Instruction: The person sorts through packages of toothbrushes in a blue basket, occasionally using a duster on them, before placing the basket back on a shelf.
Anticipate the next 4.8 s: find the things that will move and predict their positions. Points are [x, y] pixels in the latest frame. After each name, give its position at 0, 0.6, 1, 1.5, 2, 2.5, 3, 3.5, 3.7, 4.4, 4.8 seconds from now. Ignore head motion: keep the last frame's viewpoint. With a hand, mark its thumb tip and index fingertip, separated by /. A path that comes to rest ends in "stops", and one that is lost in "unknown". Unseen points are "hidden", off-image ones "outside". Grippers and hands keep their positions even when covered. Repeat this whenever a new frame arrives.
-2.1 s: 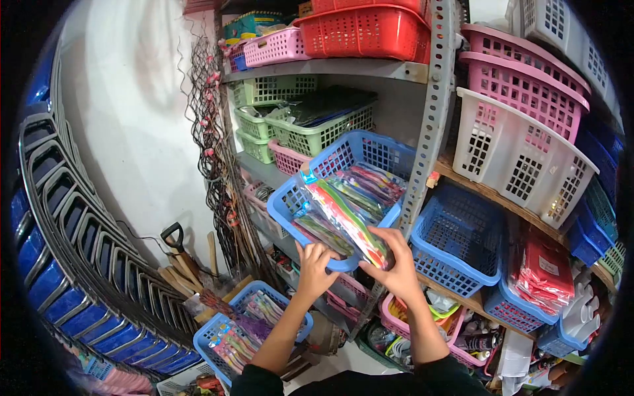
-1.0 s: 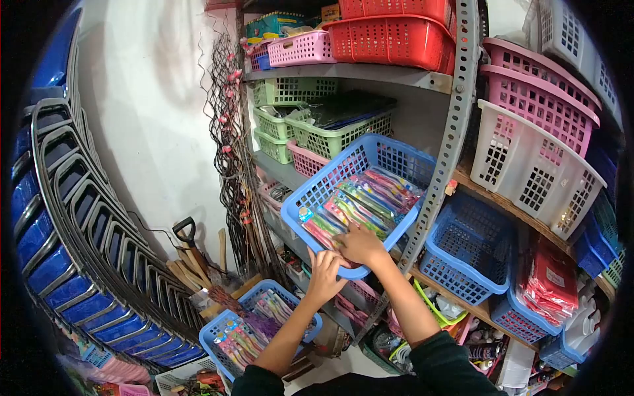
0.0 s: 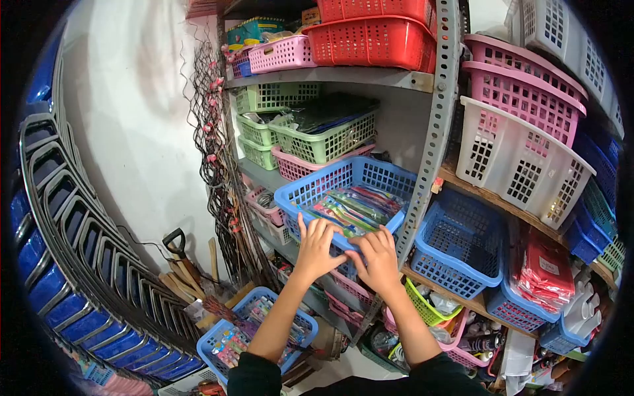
blue plastic basket: [349, 206] [361, 195] [360, 200] stops
purple and brown duster: [242, 323] [242, 323] [242, 323] [242, 323] [256, 316] [286, 296] [296, 300] [270, 323] [273, 366] [203, 332] [235, 371]
pink and purple toothbrush pack: hidden hidden hidden [252, 336] [252, 336] [252, 336] [258, 329] [234, 337] [213, 340] [204, 378] [196, 375]
left hand: [347, 253]/[338, 232] [364, 240]/[363, 216] [307, 304]/[303, 291] [273, 360]/[265, 352] [280, 359]/[272, 351] [287, 331]/[272, 333] [288, 333]/[279, 336] [245, 344]/[239, 336] [218, 359]/[225, 351] [200, 383]/[207, 370] [197, 384]/[206, 373]
right hand: [349, 253]/[355, 242] [369, 239]/[374, 226] [311, 304]/[308, 293] [280, 347]/[271, 330] [297, 340]/[295, 324] [328, 327]/[329, 310] [340, 330]/[339, 313] [327, 325]/[323, 314] [307, 321]/[304, 313] [266, 302]/[265, 294] [269, 313]/[266, 305]

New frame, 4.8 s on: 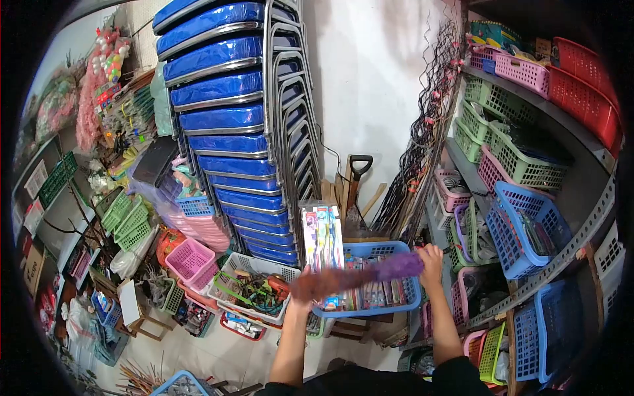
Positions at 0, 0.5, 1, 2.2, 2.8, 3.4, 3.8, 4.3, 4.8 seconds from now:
purple and brown duster: [360, 277] [367, 244] [359, 266] [389, 219] [389, 219] [378, 245] [370, 249] [373, 263] [377, 293]
pink and purple toothbrush pack: [325, 257] [336, 254] [329, 258] [363, 242] [340, 259] [343, 273] [338, 267] [345, 263] [344, 256]
left hand: [305, 267]/[322, 265] [314, 261]/[329, 259] [312, 270]/[321, 265] [341, 259]/[344, 250] [331, 268]/[338, 264] [330, 277]/[339, 274] [314, 269]/[330, 265] [327, 264]/[342, 261] [326, 261]/[347, 265]
right hand: [414, 260]/[417, 253] [418, 256]/[422, 250] [402, 285]/[403, 276] [373, 265]/[377, 252] [361, 284]/[362, 274] [384, 296]/[387, 277] [404, 281]/[410, 271] [420, 271]/[424, 264] [423, 273]/[426, 267]

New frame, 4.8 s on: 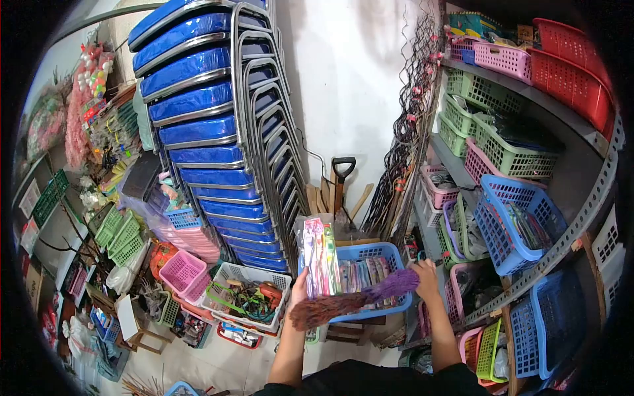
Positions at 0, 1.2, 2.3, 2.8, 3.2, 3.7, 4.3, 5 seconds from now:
blue plastic basket: [519, 224] [519, 224] [519, 224] [519, 224] [519, 224] [521, 220] [507, 221] [504, 222]
purple and brown duster: [358, 299] [359, 255] [351, 259] stops
pink and purple toothbrush pack: [320, 263] [328, 274] [332, 279] [398, 250] [459, 242] [532, 231] [526, 204] [498, 224]
left hand: [306, 268]/[327, 271] [310, 269]/[324, 266] [317, 278]/[331, 276] [383, 257]/[399, 257] [446, 246]/[466, 247] [511, 263]/[520, 237] [493, 271]/[491, 256] [481, 271]/[484, 256]
right hand: [409, 275]/[412, 268] [411, 284]/[411, 272] [369, 294]/[383, 280] [386, 285]/[409, 259] [455, 283]/[477, 259] [527, 272]/[544, 252] [532, 234]/[542, 214] [498, 246]/[505, 230]

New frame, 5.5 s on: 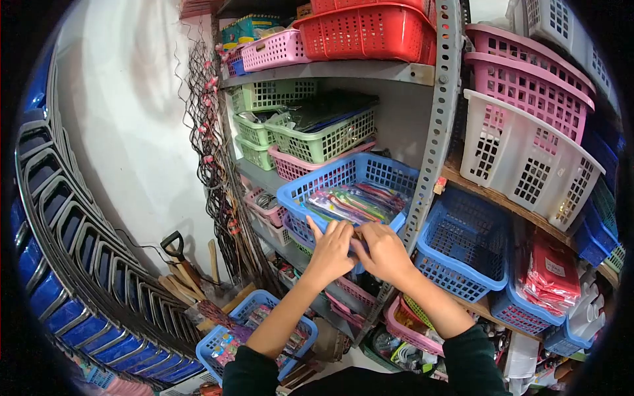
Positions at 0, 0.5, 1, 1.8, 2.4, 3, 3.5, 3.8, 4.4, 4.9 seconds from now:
blue plastic basket: [350, 206] [363, 193] stops
purple and brown duster: [235, 328] [235, 328] [235, 328] [235, 328] [240, 323] [243, 325] [225, 323] [209, 335] [251, 375] [251, 369]
multicolor toothbrush pack with teal header: hidden hidden [243, 358] [243, 358] [247, 355] [235, 358] [197, 366] [180, 375] [184, 361] [189, 361]
left hand: [354, 252]/[351, 234] [375, 233]/[375, 213] [331, 291]/[325, 272] [268, 375]/[255, 370] [259, 359]/[241, 360] [245, 366]/[240, 369] [199, 379]/[204, 367] [177, 387]/[183, 367] [180, 375]/[192, 354] [187, 374]/[203, 354]
right hand: [356, 241]/[361, 235] [384, 228]/[384, 217] [330, 288]/[330, 272] [274, 354]/[270, 336] [280, 350]/[284, 343] [281, 352]/[282, 339] [278, 347]/[275, 334] [276, 327]/[269, 316] [271, 318]/[266, 311] [269, 315]/[265, 308]

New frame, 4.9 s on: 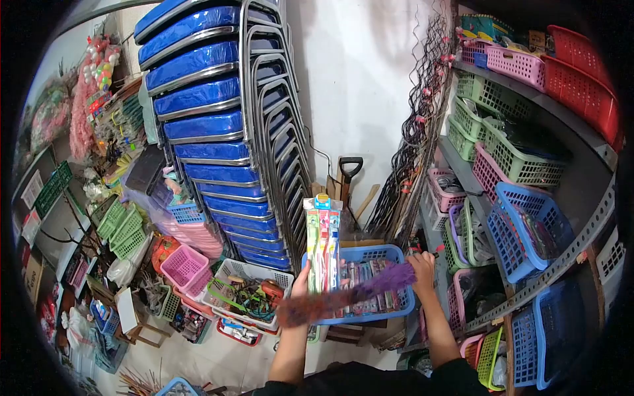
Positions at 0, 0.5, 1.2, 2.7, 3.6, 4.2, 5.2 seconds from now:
purple and brown duster: [349, 296] [349, 262] [347, 271] [346, 253] [364, 257] [367, 243] [367, 243]
multicolor toothbrush pack with teal header: [323, 251] [321, 255] [320, 250] [316, 269] [327, 267] [351, 256] [323, 271]
left hand: [308, 260]/[335, 256] [304, 264]/[324, 260] [306, 259]/[329, 251] [303, 278]/[316, 274] [316, 275]/[329, 272] [331, 266]/[342, 258] [316, 274]/[330, 268]
right hand: [406, 267]/[407, 259] [409, 259]/[410, 255] [405, 264]/[406, 258] [392, 285]/[394, 280] [364, 282]/[371, 274] [362, 285]/[368, 263] [370, 285]/[379, 276]

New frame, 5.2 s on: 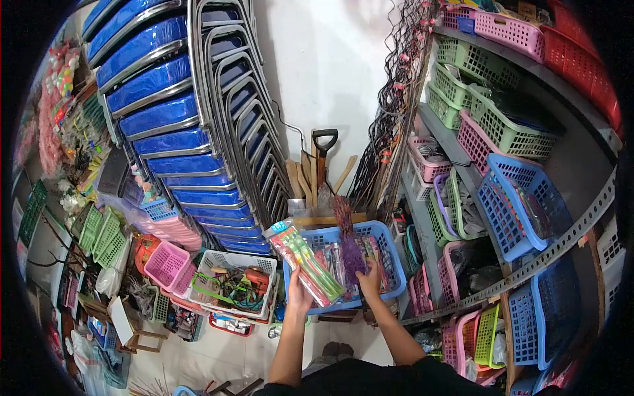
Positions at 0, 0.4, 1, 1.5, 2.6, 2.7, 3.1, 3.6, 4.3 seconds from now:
purple and brown duster: [348, 240] [347, 239] [331, 283] [334, 257] [332, 282] [333, 242] [344, 240] [343, 247] [343, 247]
multicolor toothbrush pack with teal header: [304, 262] [303, 267] [301, 260] [304, 263] [298, 258] [302, 263] [307, 267] [319, 263] [439, 257]
left hand: [298, 266]/[312, 257] [296, 269]/[311, 262] [279, 271]/[303, 263] [283, 266]/[301, 261] [273, 275]/[292, 269] [281, 263]/[302, 258] [291, 267]/[313, 265] [304, 262]/[326, 260] [421, 259]/[435, 256]
right hand: [357, 269]/[365, 258] [350, 279]/[353, 273] [392, 267]/[393, 257] [397, 257]/[396, 247] [384, 262]/[385, 254] [382, 262]/[384, 251] [357, 283]/[363, 277] [351, 278]/[366, 259] [426, 294]/[449, 269]

